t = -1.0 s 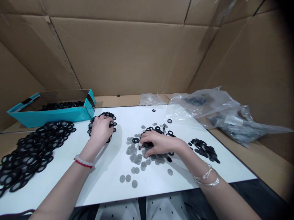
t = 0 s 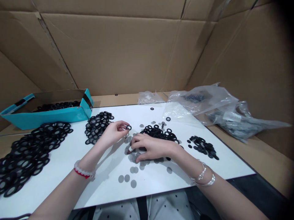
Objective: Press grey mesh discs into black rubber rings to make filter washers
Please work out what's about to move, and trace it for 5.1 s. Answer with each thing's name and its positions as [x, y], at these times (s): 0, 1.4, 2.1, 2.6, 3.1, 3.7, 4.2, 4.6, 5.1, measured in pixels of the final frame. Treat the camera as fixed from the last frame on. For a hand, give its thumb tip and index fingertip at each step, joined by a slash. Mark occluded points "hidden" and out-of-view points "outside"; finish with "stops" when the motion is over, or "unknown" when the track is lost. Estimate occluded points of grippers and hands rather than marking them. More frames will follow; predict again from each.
black rubber ring: [129, 128] [132, 128] [135, 126] [137, 128] [137, 130] [136, 129] [136, 129] [136, 130] hidden
left hand: [129, 132]/[131, 127] [135, 129]/[132, 124] [136, 126]/[134, 124] [139, 129]/[135, 126] [140, 131]/[134, 129] [140, 131]/[131, 132] [139, 130]/[134, 129] [139, 132]/[134, 131] [125, 131]/[126, 129]
right hand: [137, 163]/[131, 154] [136, 130]/[143, 137] [137, 126]/[142, 133] [139, 124]/[146, 130] [138, 126]/[145, 132] [138, 126]/[145, 132] [138, 126]/[146, 132] [136, 136]/[140, 133] [145, 150]/[143, 145]

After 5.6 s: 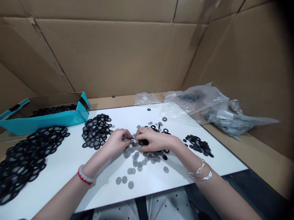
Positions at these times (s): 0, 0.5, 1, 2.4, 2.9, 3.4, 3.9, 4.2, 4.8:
black rubber ring: [132, 140] [129, 133] [130, 131] [131, 133] [131, 129] [134, 132] [132, 129] [133, 131] [133, 133]
grey mesh disc: hidden [134, 142] [134, 130] [132, 133] [132, 129] [134, 132] [132, 129] [133, 131] [133, 133]
left hand: [131, 141]/[133, 140] [131, 136]/[130, 134] [131, 132]/[131, 129] [133, 133]/[129, 128] [133, 131]/[128, 131] [136, 133]/[133, 130] [135, 131]/[130, 129] [136, 132]/[132, 130] [137, 134]/[133, 131]
right hand: [140, 150]/[137, 147] [138, 148]/[140, 147] [135, 133]/[137, 134] [133, 130]/[141, 135] [134, 128]/[142, 133] [135, 128]/[142, 133] [134, 129]/[142, 133] [134, 128]/[142, 134] [134, 130]/[141, 136]

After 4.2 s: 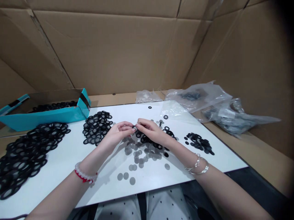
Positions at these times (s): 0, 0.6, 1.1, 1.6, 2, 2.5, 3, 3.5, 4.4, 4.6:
black rubber ring: [135, 128] [135, 130] [135, 128] [114, 128] [111, 128] hidden hidden hidden hidden hidden
grey mesh disc: [135, 128] [135, 130] [135, 128] [114, 128] [111, 128] hidden hidden hidden hidden hidden
black rubber ring: hidden hidden hidden hidden hidden [131, 126] [134, 126] [135, 127] [135, 125] [136, 128]
grey mesh disc: hidden hidden hidden hidden hidden [138, 121] [138, 123] [135, 127] [135, 125] [136, 128]
left hand: [138, 129]/[134, 127] [139, 131]/[135, 127] [137, 130]/[134, 127] [117, 128]/[118, 127] [134, 134]/[140, 131] [134, 126]/[131, 123] [136, 128]/[135, 124] [137, 128]/[134, 125] [137, 128]/[134, 124] [137, 128]/[133, 128]
right hand: [136, 124]/[144, 131] [136, 127]/[143, 133] [135, 128]/[141, 131] [137, 151]/[137, 141] [138, 151]/[138, 149] [136, 127]/[138, 127] [134, 128]/[140, 126] [136, 124]/[141, 132] [137, 123]/[142, 128] [136, 125]/[143, 130]

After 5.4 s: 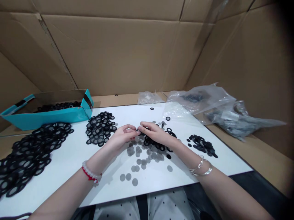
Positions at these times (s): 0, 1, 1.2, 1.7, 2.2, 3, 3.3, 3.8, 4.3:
small black rubber disc: hidden hidden hidden hidden hidden [138, 127] [138, 125] [140, 123] [202, 139]
left hand: [141, 132]/[136, 130] [140, 131]/[133, 128] [140, 132]/[135, 129] [139, 132]/[135, 130] [131, 130]/[135, 128] [140, 131]/[139, 125] [137, 126]/[135, 124] [135, 126]/[135, 124] [136, 129]/[137, 125]
right hand: [138, 127]/[145, 133] [138, 126]/[145, 133] [137, 128]/[144, 134] [136, 137]/[140, 130] [144, 148]/[144, 147] [141, 127]/[141, 126] [139, 126]/[140, 125] [138, 125]/[139, 127] [204, 141]/[205, 147]

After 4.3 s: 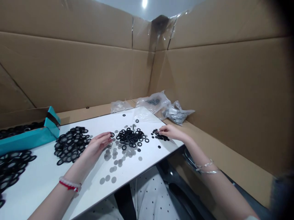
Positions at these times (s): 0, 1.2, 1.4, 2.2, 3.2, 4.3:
right hand: [158, 133]/[160, 136] [111, 133]/[110, 132] [110, 134]/[112, 136] [111, 132]/[117, 136] stops

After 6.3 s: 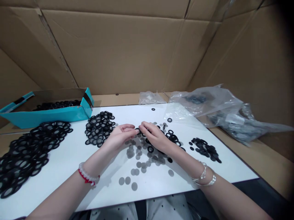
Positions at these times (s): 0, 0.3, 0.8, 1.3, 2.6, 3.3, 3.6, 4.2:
black rubber ring: hidden hidden hidden hidden [149, 131] [132, 124] stops
grey mesh disc: hidden hidden hidden hidden hidden [137, 139] [138, 124] [139, 123]
left hand: [140, 130]/[135, 127] [140, 129]/[134, 128] [139, 130]/[136, 128] [139, 131]/[135, 129] [149, 132]/[151, 130] [134, 123]/[133, 125] [135, 126]/[134, 126] [137, 127]/[133, 124]
right hand: [140, 126]/[147, 134] [140, 127]/[146, 135] [139, 130]/[144, 133] [138, 139]/[142, 133] [145, 157]/[143, 158] [141, 146]/[140, 145] [137, 129]/[138, 127] [138, 126]/[139, 127]

